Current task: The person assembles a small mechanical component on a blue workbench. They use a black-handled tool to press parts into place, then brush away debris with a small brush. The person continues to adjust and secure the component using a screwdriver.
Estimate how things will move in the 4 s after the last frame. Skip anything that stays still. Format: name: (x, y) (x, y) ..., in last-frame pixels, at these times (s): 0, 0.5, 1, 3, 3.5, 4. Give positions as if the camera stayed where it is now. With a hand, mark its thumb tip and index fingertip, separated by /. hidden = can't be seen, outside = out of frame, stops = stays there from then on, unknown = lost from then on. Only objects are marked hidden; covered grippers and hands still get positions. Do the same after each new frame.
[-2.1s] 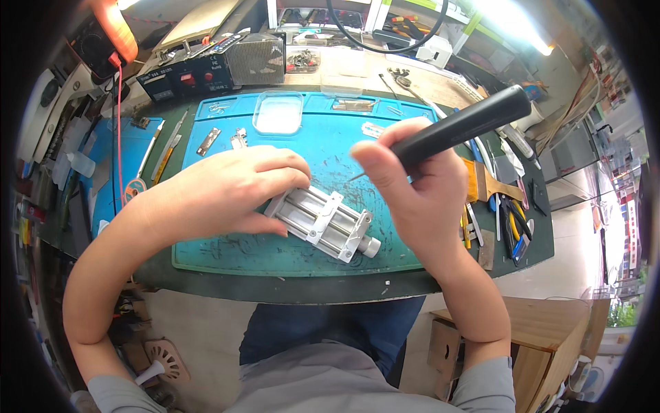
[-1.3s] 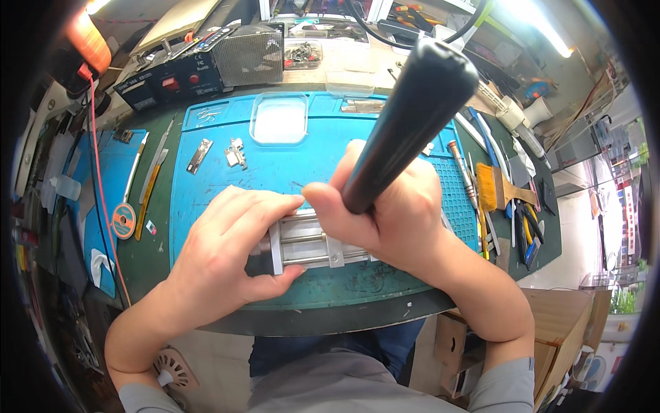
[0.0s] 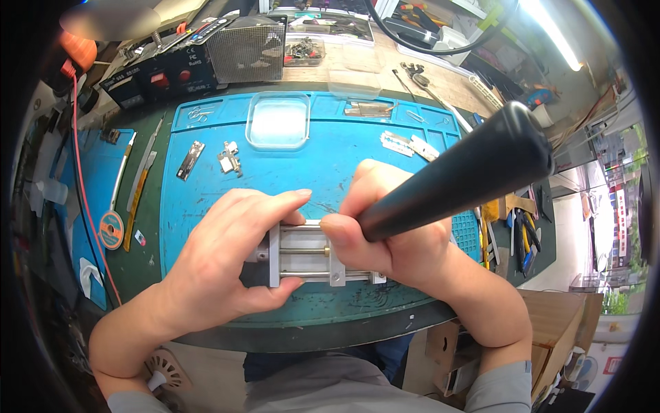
black pen-shaped rotary tool: (459, 178) (464, 210) (462, 206) (467, 199) (470, 198) (473, 197)
right hand: (311, 218)/(349, 226) (308, 234)/(341, 225) (303, 237)/(337, 223) stops

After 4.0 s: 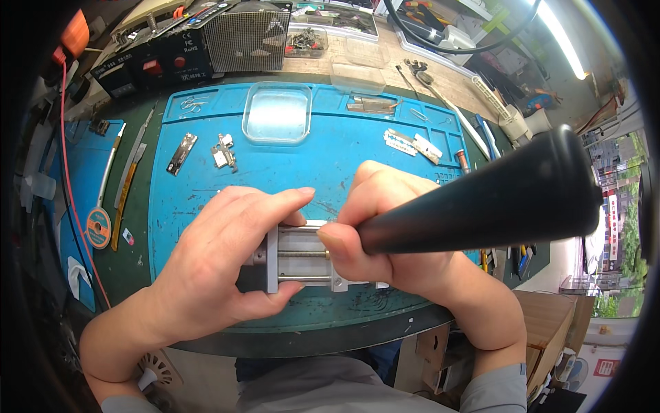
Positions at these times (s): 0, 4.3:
black pen-shaped rotary tool: (483, 202) (495, 216)

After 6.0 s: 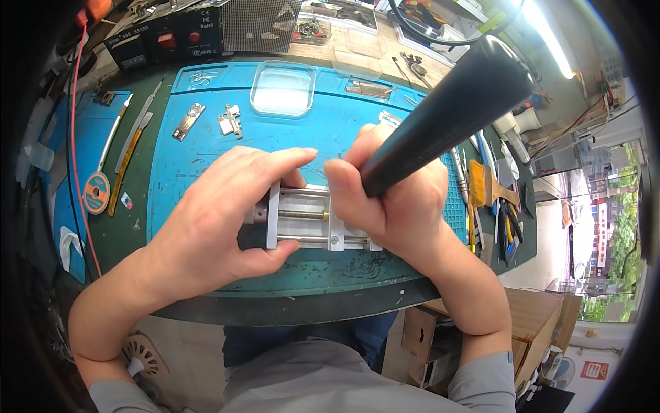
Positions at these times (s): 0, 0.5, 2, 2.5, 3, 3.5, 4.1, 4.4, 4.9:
black pen-shaped rotary tool: (443, 117) (448, 120) (454, 125) (457, 124) (459, 123) (457, 119) (447, 105) (439, 101) (444, 106)
left hand: (280, 238)/(317, 155) (280, 248)/(311, 159) (279, 252)/(304, 169) (279, 252)/(305, 164) (280, 255)/(305, 168) (279, 250)/(305, 163) (278, 251)/(303, 171) (276, 251)/(299, 171) (273, 253)/(300, 164)
right hand: (316, 164)/(346, 173) (311, 182)/(329, 158) (307, 178)/(344, 191) (309, 189)/(330, 174) (310, 177)/(347, 193) (310, 174)/(344, 184) (306, 169)/(342, 179) stops

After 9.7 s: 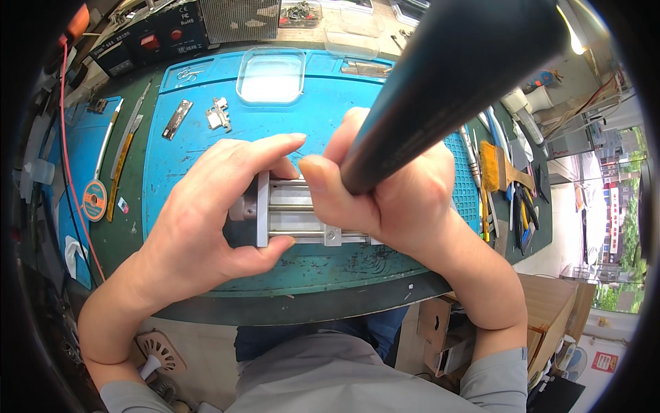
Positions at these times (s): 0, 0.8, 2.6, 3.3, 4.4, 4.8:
black pen-shaped rotary tool: (445, 81) (456, 81) (452, 79) (457, 80) (425, 80) (377, 75)
right hand: (296, 160)/(336, 170) (296, 163)/(333, 171) (292, 164)/(328, 170) (292, 163)/(333, 173) (296, 165)/(335, 169) (300, 169)/(326, 154)

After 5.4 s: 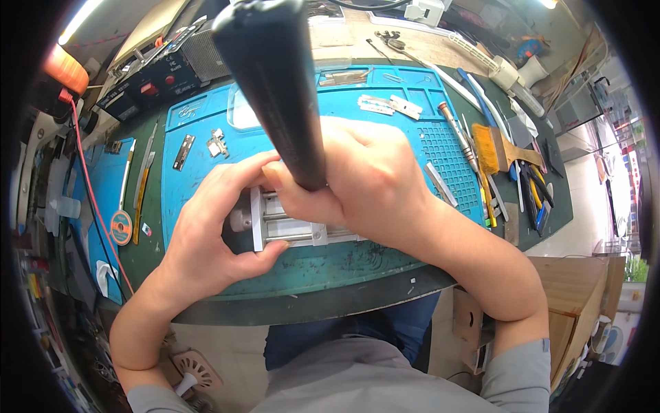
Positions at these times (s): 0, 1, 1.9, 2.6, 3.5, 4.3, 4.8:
black pen-shaped rotary tool: (282, 91) (273, 91) (269, 94) (265, 95) (257, 97) stops
right hand: (270, 182)/(308, 163) (278, 176)/(278, 151) (275, 176)/(275, 151) (276, 175)/(276, 148) (268, 185)/(311, 166) (275, 180)/(279, 154) (275, 180)/(281, 155)

